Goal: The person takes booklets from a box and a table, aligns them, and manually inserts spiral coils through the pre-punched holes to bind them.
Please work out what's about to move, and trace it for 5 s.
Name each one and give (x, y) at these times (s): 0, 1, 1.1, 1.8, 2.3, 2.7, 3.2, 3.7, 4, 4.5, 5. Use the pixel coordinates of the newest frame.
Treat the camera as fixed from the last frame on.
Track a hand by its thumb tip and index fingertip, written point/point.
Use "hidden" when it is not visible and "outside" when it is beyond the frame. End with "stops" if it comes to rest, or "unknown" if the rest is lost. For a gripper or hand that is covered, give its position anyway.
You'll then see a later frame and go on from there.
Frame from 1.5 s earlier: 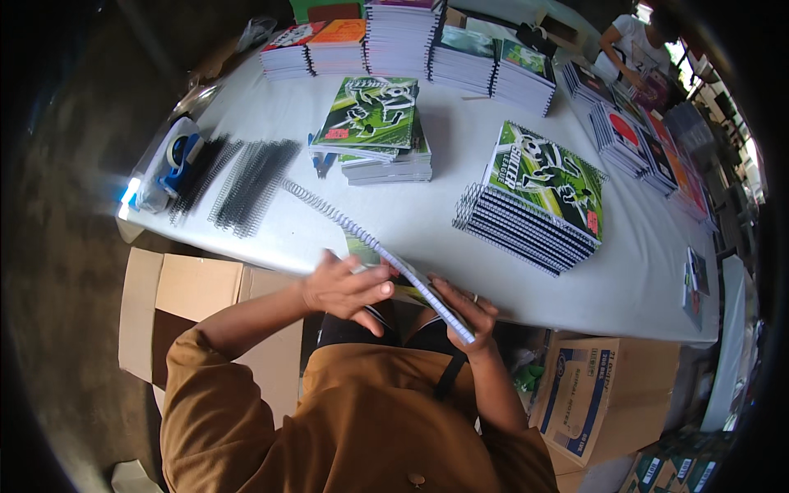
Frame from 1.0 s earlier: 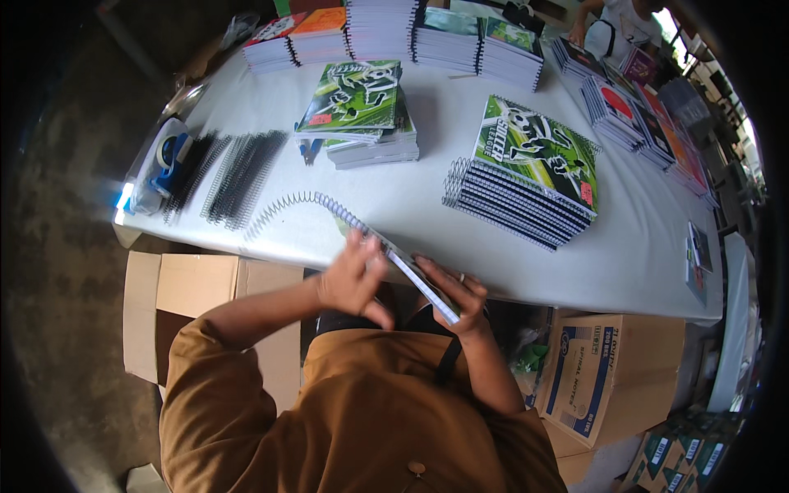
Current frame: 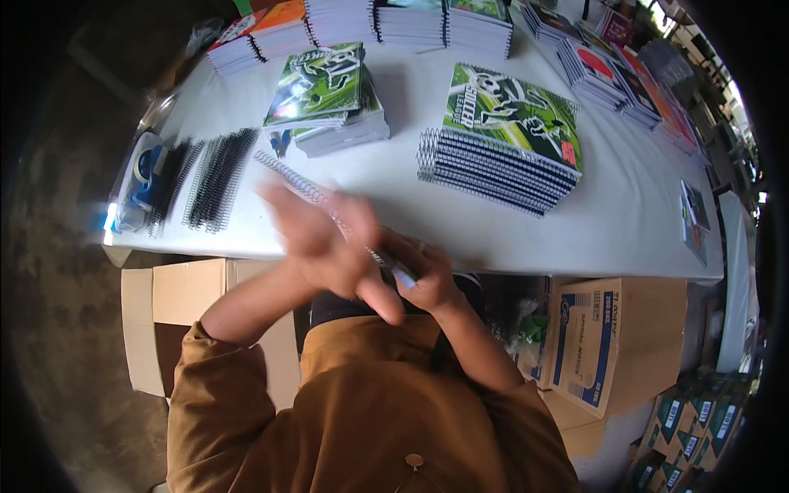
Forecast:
green soccer booklet: (376, 250) (545, 75) (530, 109) (510, 113) (510, 113) (510, 113) (516, 106) (498, 106) stops
green soccer booklet: (317, 85) (317, 85) (317, 85) (320, 113) (372, 196) (322, 196) (340, 234) (351, 232) (373, 216) (393, 208) (395, 207)
black spiral coil: (327, 205) (535, 128) (520, 148) (503, 141) (503, 141) (503, 141) (516, 151) (488, 138) stops
black spiral coil: hidden hidden hidden hidden hidden hidden hidden hidden hidden (230, 178) (260, 183)
left hand: (396, 311)/(376, 227) (475, 118)/(481, 96) (475, 136)/(470, 112) (290, 165)/(303, 151) (322, 221)/(324, 194) (281, 217)/(282, 207) (292, 226)/(286, 226) (295, 226)/(296, 212) (311, 212)/(310, 191) (242, 170)/(235, 168) (271, 185)/(283, 165)
right hand: (381, 268)/(376, 230) (590, 159)/(591, 140) (577, 171)/(575, 149) (445, 205)/(477, 156) (409, 197)/(417, 165) (416, 211)/(413, 181) (481, 153)/(482, 135) (431, 218)/(428, 152) (400, 245)/(407, 218) (438, 222)/(443, 205) (436, 222)/(432, 199)

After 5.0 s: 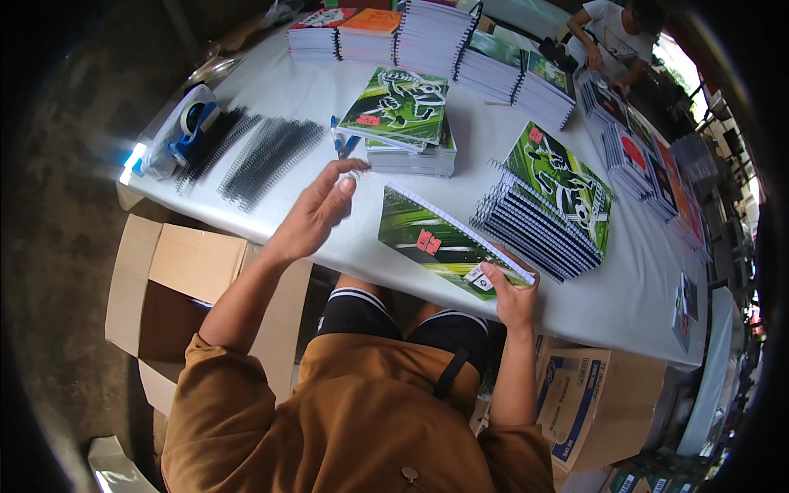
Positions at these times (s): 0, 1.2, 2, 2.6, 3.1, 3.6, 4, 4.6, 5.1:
green soccer booklet: (449, 244) (442, 253) (431, 272) (432, 275) (435, 277) (418, 244) (420, 230) (394, 226) (395, 222)
black spiral coil: (343, 180) (367, 193) (366, 202) (358, 189) (398, 227) (413, 217) (431, 248) (417, 227) (409, 212)
left hand: (358, 187)/(367, 172) (376, 210)/(382, 193) (383, 300)/(387, 232) (398, 287)/(369, 206) (416, 328)/(436, 293) (435, 333)/(450, 263) (435, 357)/(453, 286) (473, 300)/(489, 281) (486, 284)/(507, 259)
right hand: (486, 268)/(487, 246) (477, 277)/(473, 260) (470, 285)/(464, 267) (465, 296)/(456, 278) (448, 294)/(459, 270) (435, 295)/(449, 264) (440, 292)/(451, 262) (448, 283)/(451, 268) (466, 274)/(475, 250)

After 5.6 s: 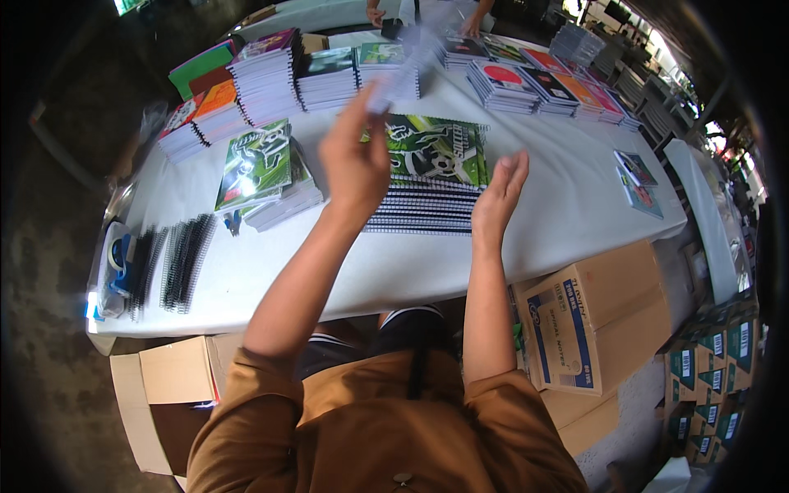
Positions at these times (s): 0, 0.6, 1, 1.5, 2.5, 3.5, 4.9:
green soccer booklet: (409, 64) (425, 147) stops
green soccer booklet: (255, 164) (255, 164) (253, 162) (305, 262) (323, 254) (322, 260) (313, 314)
black spiral coil: (349, 176) (426, 114) stops
black spiral coil: hidden hidden hidden hidden (234, 249) (224, 250) (225, 285)
left hand: (386, 126)/(389, 112) (360, 145)/(356, 166) (278, 183)/(270, 159) (249, 293)/(250, 274) (238, 245)/(247, 257) (248, 256)/(243, 249) (292, 332)/(223, 275)
right hand: (506, 158)/(520, 150) (490, 161)/(486, 157) (505, 191)/(512, 182) (337, 267)/(336, 236) (358, 254)/(353, 235) (362, 265)/(353, 252) (346, 312)/(334, 295)

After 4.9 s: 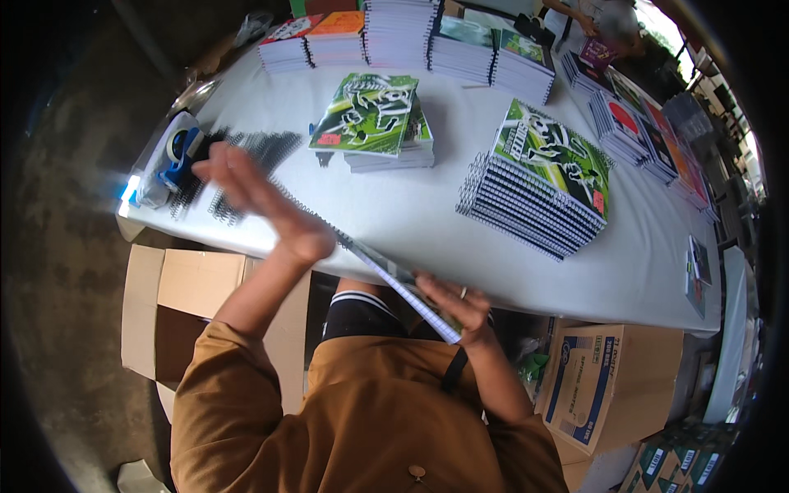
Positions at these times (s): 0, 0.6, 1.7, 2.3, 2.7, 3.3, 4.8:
green soccer booklet: (397, 283) (402, 289) (414, 285) (374, 235) (554, 204) (557, 155) (557, 155)
green soccer booklet: (366, 113) (366, 113) (366, 113) (366, 113) (366, 113) (363, 112) (426, 226)
black spiral coil: (314, 219) (311, 209) (335, 200) (399, 230) (572, 198) (546, 183) (546, 183)
left hand: (366, 294)/(317, 207) (394, 328)/(377, 252) (439, 333)/(436, 244) (455, 301)/(474, 281) (479, 156)/(483, 129) (354, 152)/(373, 123) (263, 152)/(254, 158)
right hand: (430, 294)/(428, 273) (427, 296)/(429, 272) (414, 293)/(411, 262) (420, 296)/(429, 267) (605, 240)/(620, 232) (604, 257)/(627, 229) (460, 246)/(464, 227)

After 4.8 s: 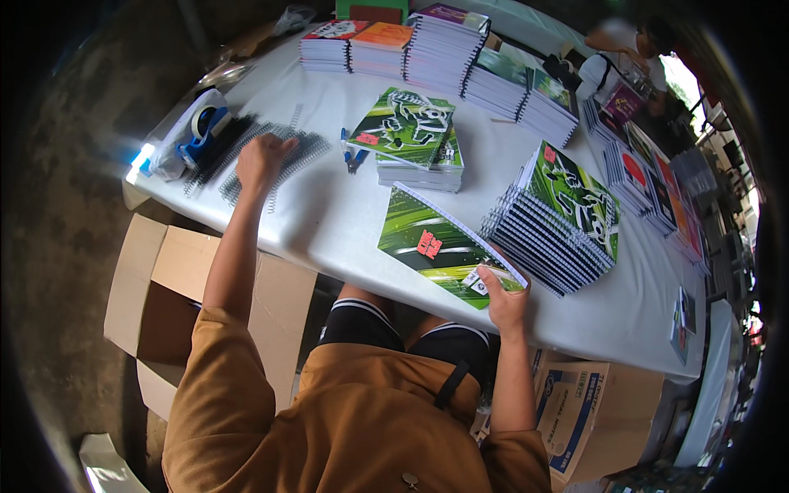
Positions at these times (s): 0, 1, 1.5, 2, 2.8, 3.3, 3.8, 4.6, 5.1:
green soccer booklet: (444, 246) (447, 257) (435, 269) (422, 280) (418, 288) (415, 294) (408, 289) (395, 245) (387, 244)
black spiral coil: (284, 150) (361, 197) (376, 210) (354, 202) (342, 209) (342, 206) (373, 240) (410, 233) (409, 234)
left hand: (297, 145)/(285, 148) (383, 200)/(383, 186) (375, 230)/(387, 204) (360, 231)/(376, 200) (383, 315)/(379, 245) (389, 324)/(385, 236) (420, 331)/(421, 273) (456, 339)/(477, 297) (479, 309)/(498, 291)
right hand: (478, 270)/(484, 252) (485, 281)/(483, 266) (471, 292)/(471, 272) (450, 303)/(455, 279) (441, 303)/(443, 287) (436, 304)/(438, 282) (429, 297)/(437, 274) (434, 297)/(446, 273) (457, 294)/(457, 280)

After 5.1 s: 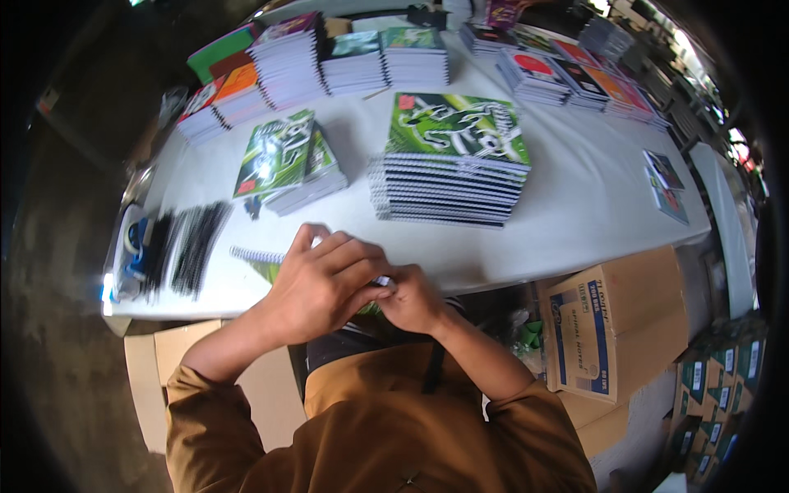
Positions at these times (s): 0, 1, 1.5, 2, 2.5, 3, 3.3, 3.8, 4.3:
green soccer booklet: (290, 271) (467, 98) (462, 129) (448, 128) stops
green soccer booklet: (276, 154) (276, 154) (276, 154) (322, 275) (347, 248) (352, 247) (352, 245) (352, 252) (343, 270)
black spiral coil: (284, 259) (415, 133) (464, 95) (450, 93) stops
black spiral coil: hidden hidden hidden hidden (204, 257) (215, 252) (249, 242) (230, 250) (256, 260)
left hand: (373, 294)/(380, 269) (444, 130)/(450, 110) (358, 141)/(348, 129) (241, 297)/(244, 279) (212, 239)/(202, 231) (212, 231)/(220, 224) (247, 247)/(253, 256) (246, 255)/(243, 238) (267, 271)/(252, 231)
right hand: (362, 286)/(359, 273) (512, 158)/(548, 147) (532, 153)/(537, 151) (362, 251)/(360, 226) (369, 255)/(363, 240) (375, 255)/(369, 236) (374, 254)/(368, 235) (377, 262)/(366, 250) (379, 270)/(359, 259)

